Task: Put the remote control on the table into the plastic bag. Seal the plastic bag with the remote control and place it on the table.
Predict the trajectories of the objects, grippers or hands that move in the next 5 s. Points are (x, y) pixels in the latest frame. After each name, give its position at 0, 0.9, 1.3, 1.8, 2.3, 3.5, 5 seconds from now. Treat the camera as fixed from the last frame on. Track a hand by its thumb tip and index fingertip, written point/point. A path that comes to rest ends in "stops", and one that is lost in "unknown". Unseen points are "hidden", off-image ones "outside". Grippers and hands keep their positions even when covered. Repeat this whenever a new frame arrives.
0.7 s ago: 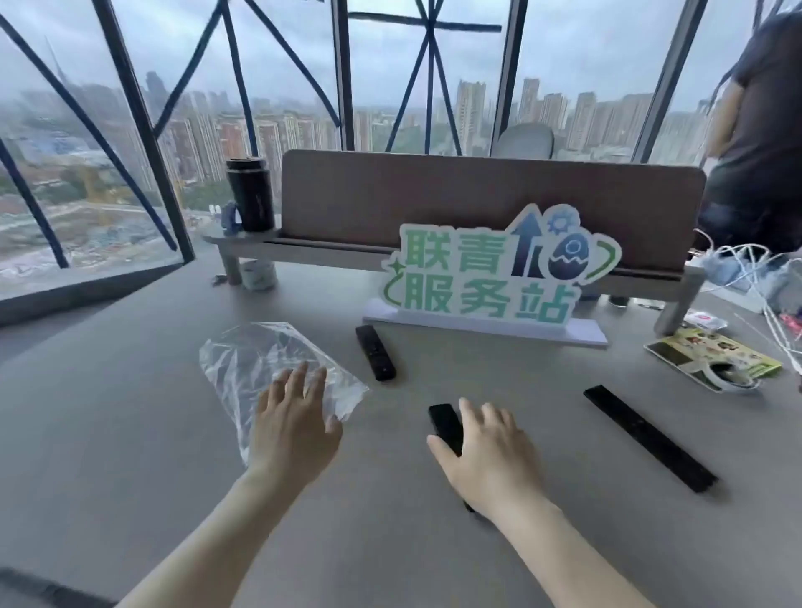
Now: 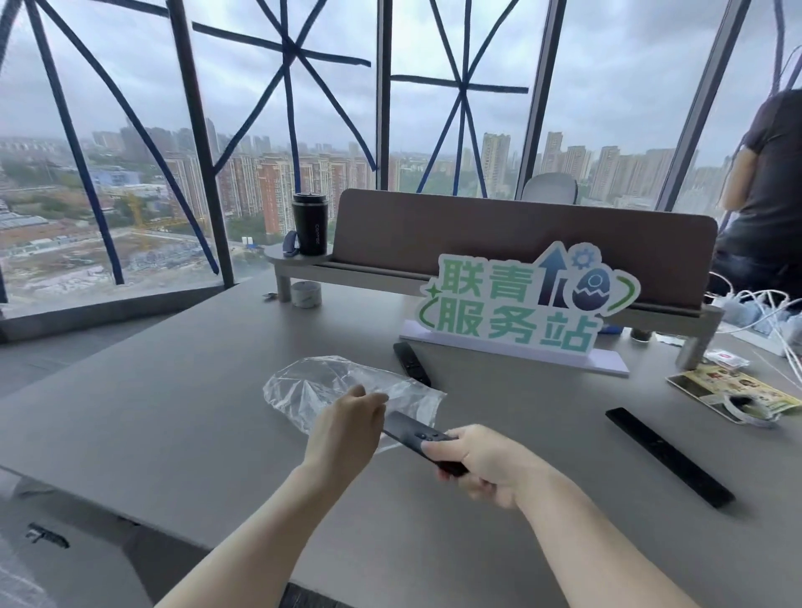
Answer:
clear plastic zip bag: (351, 399) (345, 393) (367, 388) (412, 414) (426, 418) (397, 429) (568, 426)
black remote control: (424, 443) (348, 401) (348, 401) hidden hidden hidden hidden
black remote with raised buttons: (412, 365) (414, 361) (491, 403) (434, 427) hidden hidden hidden
left hand: (381, 402)/(388, 398) (370, 394)/(377, 398) (421, 352)/(422, 368) (463, 370)/(469, 374) (489, 392)/(496, 386) (372, 477)/(398, 426) (512, 306)/(513, 311)
right hand: (422, 451)/(426, 458) (415, 377)/(423, 385) (517, 414)/(526, 438) (545, 426)/(528, 431) (660, 466)/(676, 468) (493, 431)/(475, 430) (527, 297)/(527, 291)

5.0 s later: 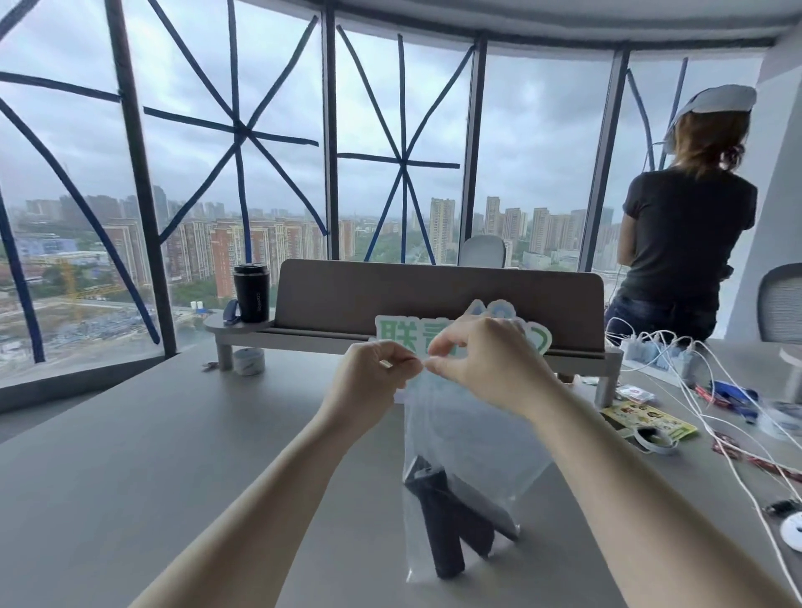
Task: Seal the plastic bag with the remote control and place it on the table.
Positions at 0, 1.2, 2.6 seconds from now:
clear plastic zip bag: (466, 470) (410, 432) (272, 381)
left hand: (418, 364)/(419, 369) (357, 329)/(361, 332) (223, 366)/(224, 365)
right hand: (424, 356)/(427, 351) (457, 338)/(464, 352) (308, 374)/(318, 381)

